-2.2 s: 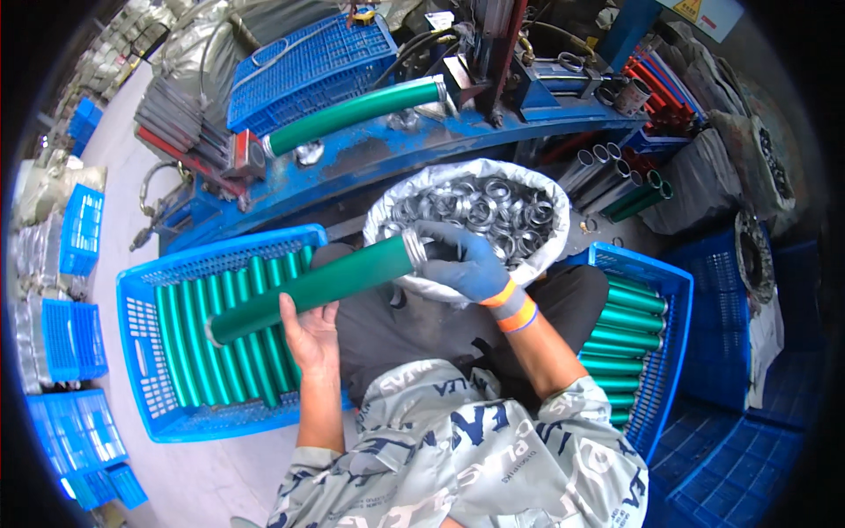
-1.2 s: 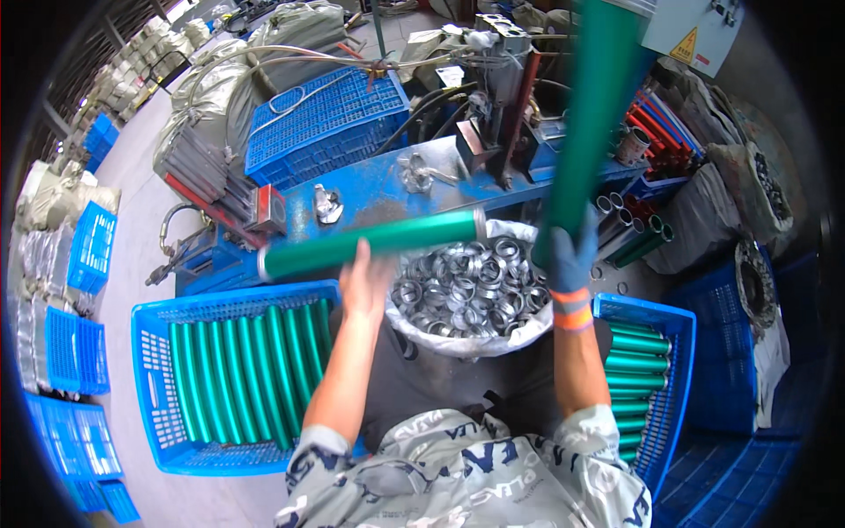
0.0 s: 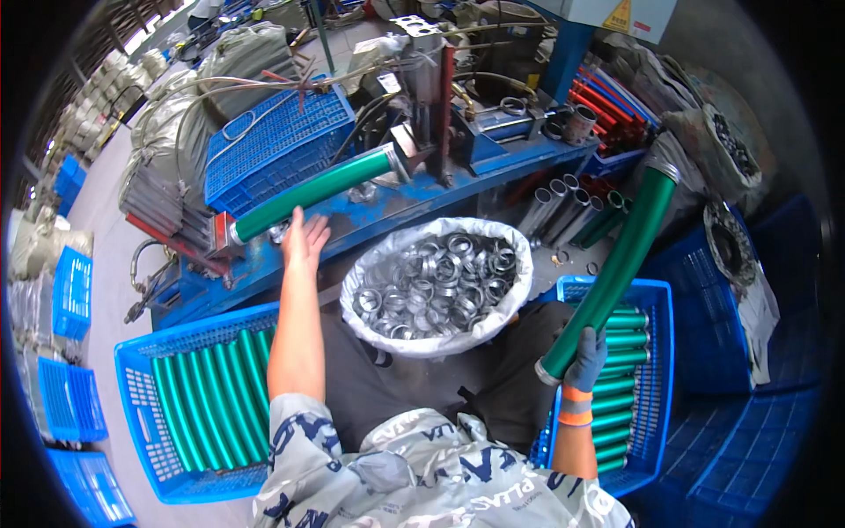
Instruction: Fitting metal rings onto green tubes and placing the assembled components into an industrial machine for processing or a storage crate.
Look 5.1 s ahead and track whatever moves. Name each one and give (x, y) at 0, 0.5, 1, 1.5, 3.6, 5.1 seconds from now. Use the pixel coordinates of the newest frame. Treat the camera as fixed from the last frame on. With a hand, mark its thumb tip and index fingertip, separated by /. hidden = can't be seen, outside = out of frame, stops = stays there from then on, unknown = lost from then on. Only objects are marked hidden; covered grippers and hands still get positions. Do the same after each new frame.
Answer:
green tube: (623, 268) (632, 374) (594, 375) hidden hidden hidden
green tube: hidden hidden hidden hidden (249, 391) (264, 369)
left hand: (297, 209)/(307, 214) (282, 389)/(258, 389) (291, 381)/(272, 382) (320, 384)/(313, 375) (265, 422)/(242, 413) (311, 407)/(290, 378)
right hand: (586, 329)/(583, 318) (611, 380)/(610, 389) (561, 383)/(571, 375) (475, 309)/(480, 270) (474, 312)/(448, 298) (449, 321)/(438, 311)

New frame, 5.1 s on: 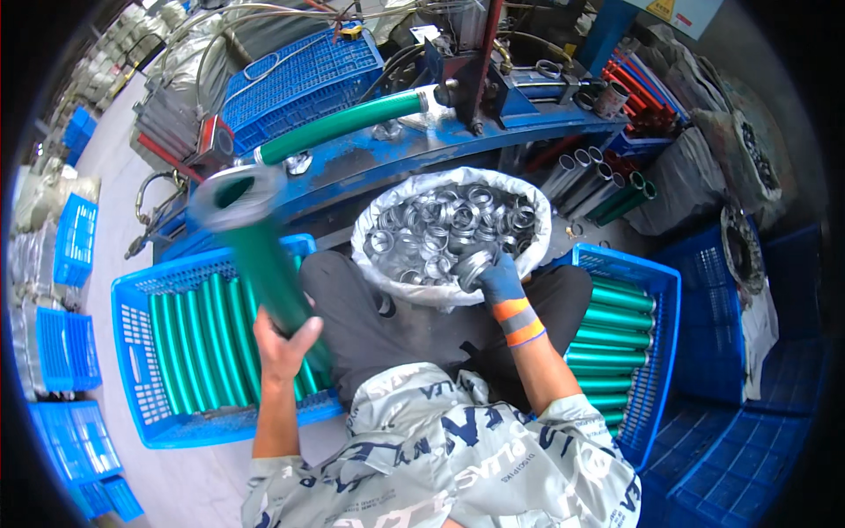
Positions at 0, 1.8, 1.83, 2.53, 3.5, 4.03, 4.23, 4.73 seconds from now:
green tube: (341, 123) (341, 123) (341, 123) (341, 123) (334, 118) (610, 113) (632, 189) (626, 215)
green tube: (271, 275) (331, 288) (333, 287) (334, 280) (276, 255) (344, 126) (338, 110) (343, 116)
metal ring: (473, 268) (443, 261) (444, 260) (447, 255) (370, 210) (455, 110) (435, 91) (436, 98)
left hand: (316, 323)/(297, 289) (293, 297)/(299, 275) (293, 296)/(299, 274) (295, 292)/(304, 270) (248, 277)/(264, 260) (331, 129)/(335, 133) (333, 104)/(334, 116) (335, 110)/(339, 123)
right hand: (471, 260)/(461, 248) (448, 277)/(443, 244) (450, 277)/(444, 244) (449, 275)/(445, 240) (384, 115)/(376, 87) (564, 193)/(565, 168) (591, 260)/(582, 238) (595, 282)/(588, 262)

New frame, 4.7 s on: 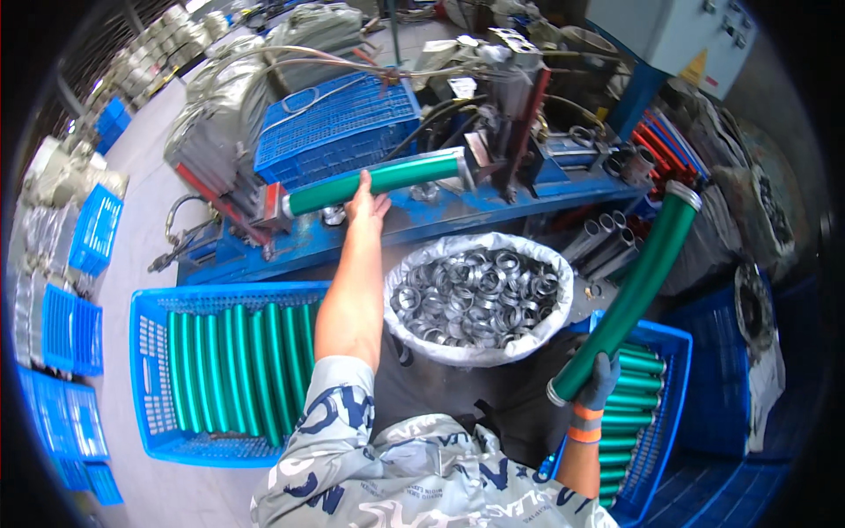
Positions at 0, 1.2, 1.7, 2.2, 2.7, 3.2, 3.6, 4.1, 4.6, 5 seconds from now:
green tube: (636, 293) (612, 439) hidden hidden hidden hidden hidden hidden hidden hidden
green tube: hidden hidden hidden hidden hidden (193, 355) (406, 316) (471, 333) (416, 302) (419, 323)
green tube: hidden hidden hidden hidden hidden (175, 358) (387, 295) (459, 321) (477, 336) (477, 336)
left hand: (366, 171)/(368, 182) (261, 347)/(255, 339) (311, 369)/(297, 366) (297, 370)/(282, 360) (197, 397)/(167, 388) (212, 404)/(177, 389) (347, 379)/(330, 315) (434, 354)/(452, 319) (394, 366)/(376, 318) (388, 372)/(379, 337)
right hand: (604, 355)/(600, 334) (580, 435)/(573, 439) (593, 333)/(599, 321) (483, 341)/(493, 329) (491, 343)/(497, 323) (470, 349)/(472, 332) (513, 334)/(513, 324) (579, 323)/(568, 314) (537, 321)/(536, 312) (537, 313)/(533, 305)

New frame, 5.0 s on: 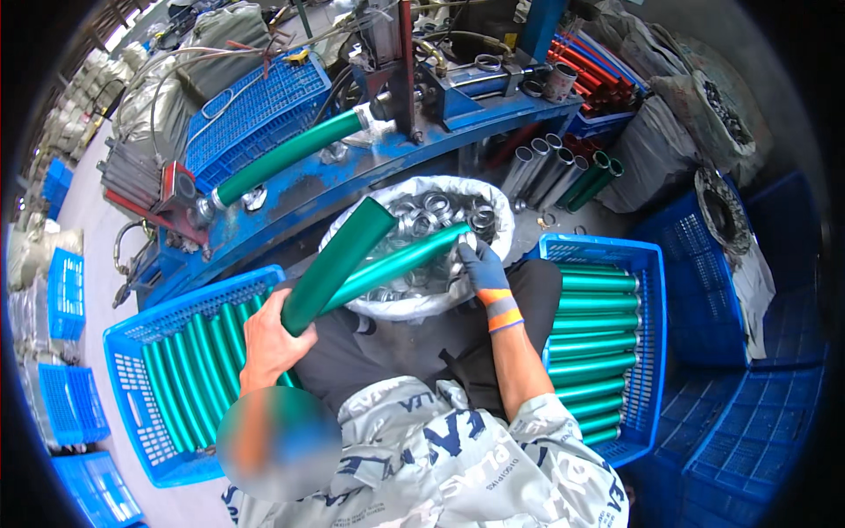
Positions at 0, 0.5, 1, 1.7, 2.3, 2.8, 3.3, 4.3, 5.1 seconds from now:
green tube: (287, 153) (287, 153) (287, 153) (287, 153) (287, 153) (287, 153) (287, 153) (234, 98) (588, 169)
green tube: (330, 271) (347, 294) (332, 312) (326, 317) (261, 293) (298, 310) (285, 311) (250, 237) (280, 155)
metal ring: (467, 243) (447, 252) (424, 271) (418, 270) (240, 202) (181, 343) (177, 346) (173, 291) (208, 201)
metal ring: hidden hidden (440, 271) (433, 268) (443, 264) (411, 278) (398, 274) (342, 189) (363, 120)
left hand: (312, 324)/(296, 291) (318, 329)/(316, 288) (307, 347)/(310, 304) (306, 349)/(306, 304) (290, 335)/(271, 301) (246, 324)/(265, 305) (256, 322)/(264, 305) (235, 246)/(252, 236) (268, 146)/(281, 159)
right hand: (462, 242)/(459, 237) (469, 256)/(450, 234) (431, 298)/(432, 261) (422, 292)/(427, 263) (475, 250)/(425, 242) (423, 284)/(413, 240) (397, 283)/(390, 250) (295, 124)/(295, 88) (553, 255)/(541, 219)

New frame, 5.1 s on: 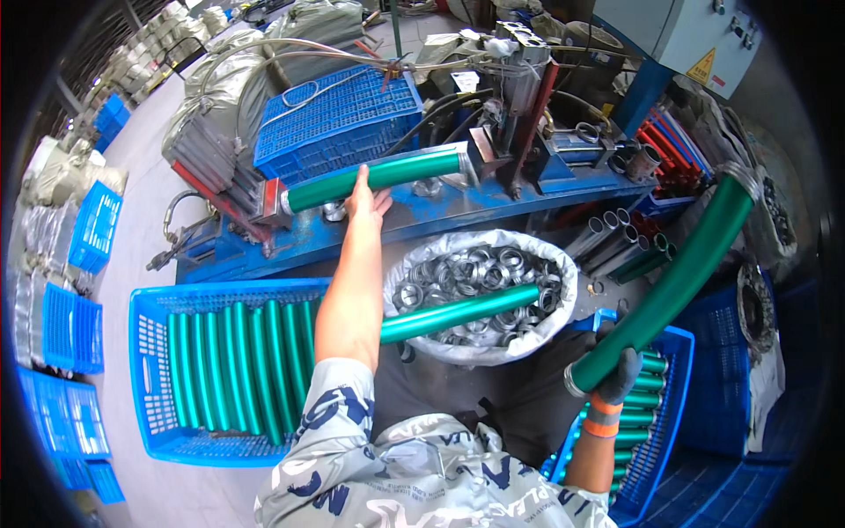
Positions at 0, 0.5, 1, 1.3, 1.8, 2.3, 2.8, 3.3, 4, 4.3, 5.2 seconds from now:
green tube: (676, 284) (684, 396) (665, 367) (645, 343) (648, 341) hidden hidden hidden hidden hidden hidden
green tube: (459, 312) (459, 312) (500, 304) (470, 302) (451, 280) (397, 323) (393, 338) (399, 330) (395, 340) (391, 336) (356, 313)
metal ring: hidden hidden hidden hidden hidden hidden (497, 327) (479, 305) (487, 319) (476, 304) (223, 315)
left hand: (363, 163)/(369, 177) (350, 162)/(367, 163) (463, 327)/(458, 296) (460, 334)/(461, 297) (449, 322)/(449, 282) (384, 358)/(381, 318) (367, 358)/(380, 322) (378, 355)/(381, 318) (369, 362)/(375, 324) (372, 359)/(374, 322) (314, 314)/(336, 293)
right hand: (633, 354)/(623, 313) (650, 395)/(654, 393) (627, 338)/(617, 348) (608, 338)/(627, 334) (581, 301)/(588, 283) (494, 324)/(496, 313) (497, 343)/(499, 292) (513, 318)/(510, 260) (468, 320)/(485, 269) (457, 309)/(469, 263) (518, 300)/(502, 286)

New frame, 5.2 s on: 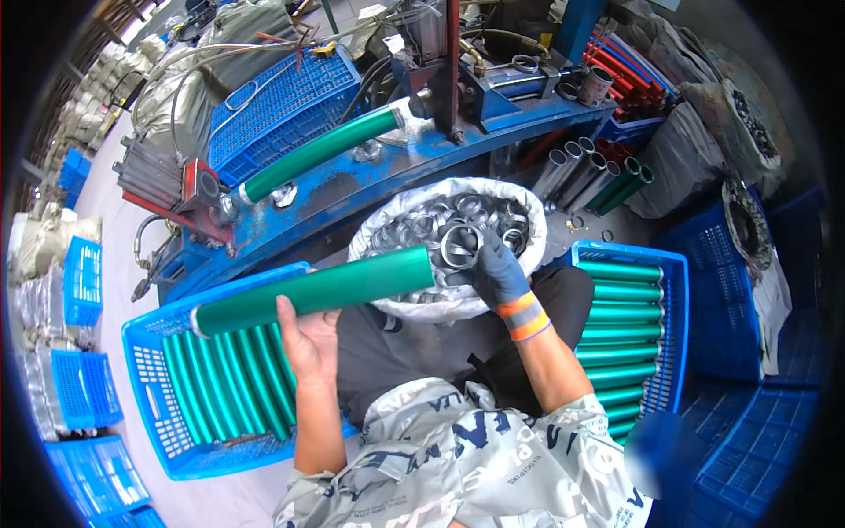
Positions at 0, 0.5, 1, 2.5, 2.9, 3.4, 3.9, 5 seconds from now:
green tube: (318, 148) (318, 148) (318, 148) (675, 175) (687, 267) (628, 379) (621, 394) (611, 370)
green tube: (317, 290) (314, 304) (315, 299) (307, 152) (314, 153) stops
metal ring: (197, 321) (195, 341) (201, 338) (230, 200) (235, 199) hidden hidden hidden
metal ring: (461, 246) (448, 262) (437, 259) (391, 115) (396, 117) hidden hidden hidden
left hand: (277, 300)/(297, 275) (284, 312)/(302, 286) (297, 303)/(306, 282) (301, 143)/(310, 152) (297, 176)/(304, 183) (290, 258)/(282, 253) (303, 255)/(298, 250) (297, 283)/(288, 280)
right hand: (481, 247)/(463, 236) (444, 291)/(445, 227) (433, 275)/(430, 232) (610, 260)/(621, 219) (655, 301)/(660, 280) (619, 375)/(613, 387) (621, 401)/(617, 416) (659, 366)/(674, 363)

